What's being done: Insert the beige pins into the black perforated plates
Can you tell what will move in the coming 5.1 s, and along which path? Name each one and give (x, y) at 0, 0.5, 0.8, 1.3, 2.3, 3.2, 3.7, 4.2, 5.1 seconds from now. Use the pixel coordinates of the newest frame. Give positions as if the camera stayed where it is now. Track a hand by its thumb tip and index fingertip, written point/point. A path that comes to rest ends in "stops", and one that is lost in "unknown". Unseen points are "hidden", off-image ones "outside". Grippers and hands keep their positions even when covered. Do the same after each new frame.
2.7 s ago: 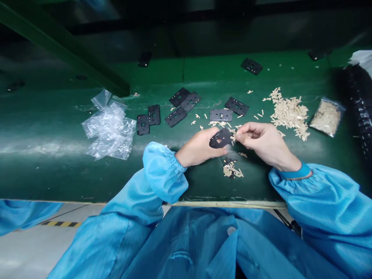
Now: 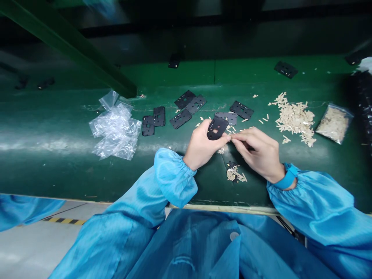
black perforated plate: (217, 128) (218, 128) (218, 127) (220, 132) (226, 131) stops
small black and gold component: (231, 136) (230, 135) (233, 141) (233, 150) (235, 143) stops
left hand: (230, 137)/(221, 132) (228, 138)/(221, 128) (232, 146)/(221, 125) (235, 153)/(226, 130) (227, 133)/(228, 133) (224, 135)/(228, 139) (224, 135)/(226, 140) (224, 134)/(227, 137) (227, 134)/(229, 136)
right hand: (236, 142)/(229, 140) (250, 129)/(248, 135) (236, 138)/(236, 141) (234, 150)/(237, 154) (237, 147)/(239, 145) (234, 147)/(236, 148) (234, 146)/(237, 148) (232, 147)/(235, 147) (233, 144)/(236, 144)

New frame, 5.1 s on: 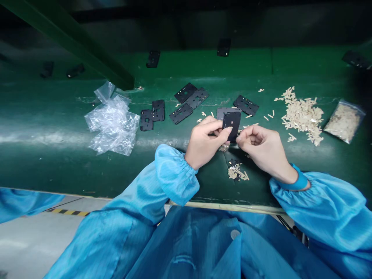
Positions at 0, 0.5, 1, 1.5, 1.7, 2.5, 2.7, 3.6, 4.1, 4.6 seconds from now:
black perforated plate: (231, 126) (231, 126) (233, 128) (235, 129) (236, 130) (231, 123) (232, 123) (233, 123) (238, 129) (237, 129)
small black and gold component: (235, 140) (237, 139) hidden hidden hidden (244, 132) (245, 132) hidden hidden hidden
left hand: (230, 130)/(232, 132) (232, 129)/(234, 129) (233, 130)/(235, 130) (236, 132)/(238, 131) (236, 132)/(237, 132) (233, 126)/(222, 122) (234, 127)/(222, 122) (235, 127)/(223, 123) (239, 132)/(225, 131) (238, 133)/(224, 132)
right hand: (236, 142)/(239, 142) (236, 139)/(241, 141) (237, 141)/(242, 146) (240, 143)/(243, 146) (243, 140)/(244, 144) (248, 128)/(251, 136) (248, 129)/(251, 137) (242, 133)/(246, 141) (249, 130)/(254, 137) (247, 126)/(250, 136)

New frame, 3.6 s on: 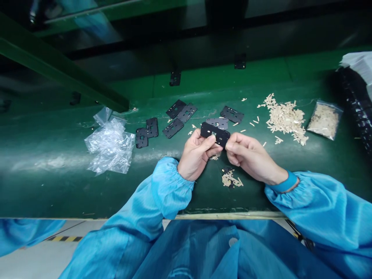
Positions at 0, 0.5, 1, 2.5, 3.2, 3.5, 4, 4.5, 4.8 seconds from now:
black perforated plate: (215, 135) (221, 140) (220, 140) (214, 137) (237, 73) stops
black perforated plate: (175, 78) (175, 78) (175, 78) (175, 78) (203, 100) (211, 107) (212, 150) (215, 157) (214, 155)
left hand: (220, 137)/(211, 134) (225, 141)/(214, 141) (224, 142)/(213, 141) (220, 138)/(208, 138) unknown
right hand: (227, 142)/(233, 149) (234, 139)/(240, 144) (231, 135)/(237, 143) (227, 143)/(230, 140) (234, 135)/(231, 131) (231, 149)/(234, 151) (233, 167)/(234, 171) (238, 169)/(239, 171) (244, 180)/(240, 179)

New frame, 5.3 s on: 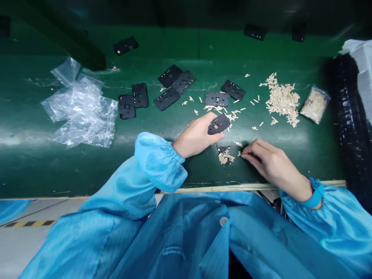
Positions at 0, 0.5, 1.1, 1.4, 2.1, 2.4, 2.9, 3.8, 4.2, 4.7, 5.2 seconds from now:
black perforated plate: (219, 125) (219, 124) (219, 124) (219, 124) (202, 103) (205, 104) (207, 105) (201, 101) (205, 105) stops
small black and gold component: (239, 153) (241, 151) (240, 153) (240, 153) (221, 116) (219, 121) (219, 119) stops
left hand: (223, 135)/(219, 127) (225, 134)/(219, 127) (224, 134)/(220, 128) (225, 134)/(220, 127) (220, 114)/(210, 111) (218, 115)/(209, 112) (216, 117)/(208, 113) (210, 113)/(203, 111) (212, 118)/(207, 113) (216, 116)/(211, 110) (218, 117)/(211, 112)
right hand: (245, 155)/(244, 156) (246, 151)/(245, 150) (244, 156)/(240, 152) (245, 151)/(243, 153) (223, 113)/(225, 113) (218, 117)/(223, 121) (219, 119)/(223, 122) (223, 121)/(224, 121) (224, 123)/(224, 122) (224, 119)/(226, 116) (221, 121)/(219, 122)

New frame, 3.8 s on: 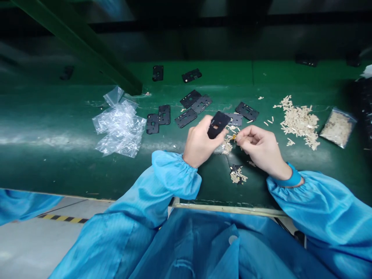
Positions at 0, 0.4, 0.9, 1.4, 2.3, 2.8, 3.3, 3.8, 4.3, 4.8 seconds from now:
black perforated plate: (218, 125) (221, 128) (220, 126) (222, 127) (221, 127) (223, 129) (225, 134) (221, 125) (228, 130) (228, 130)
left hand: (225, 132)/(218, 130) (226, 137)/(221, 132) (230, 136)/(225, 130) (231, 137)/(225, 131) (230, 136)/(225, 130) (229, 137)/(224, 130) (234, 149)/(227, 132) (233, 140)/(225, 122) (230, 133)/(231, 131) (228, 134)/(232, 130)
right hand: (236, 140)/(237, 140) (237, 142)/(237, 141) (238, 138)/(239, 136) (235, 140)/(233, 141) (244, 133)/(241, 136) (241, 137)/(237, 140) (235, 141)/(235, 148) (236, 145)/(240, 147) stops

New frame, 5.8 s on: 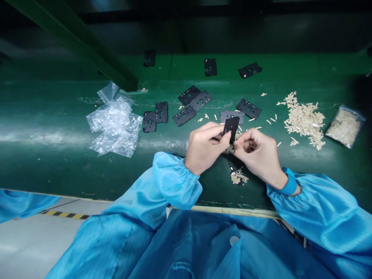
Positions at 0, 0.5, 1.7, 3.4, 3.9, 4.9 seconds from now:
black perforated plate: (231, 129) (230, 128) (226, 127) hidden (280, 104) (310, 96)
black perforated plate: (149, 58) (149, 58) (149, 58) (149, 58) (197, 31) (278, 99)
small black and gold component: (232, 146) (234, 142) (241, 130) hidden hidden hidden
left hand: (229, 134)/(234, 131) (229, 132)/(233, 130) (228, 131)/(229, 125) outside (198, 57)/(185, 52) (241, 112)/(250, 103)
right hand: (234, 145)/(239, 148) (234, 145)/(238, 144) (243, 132)/(245, 130) (282, 101)/(278, 98) (287, 104)/(292, 99) (317, 98)/(327, 94)

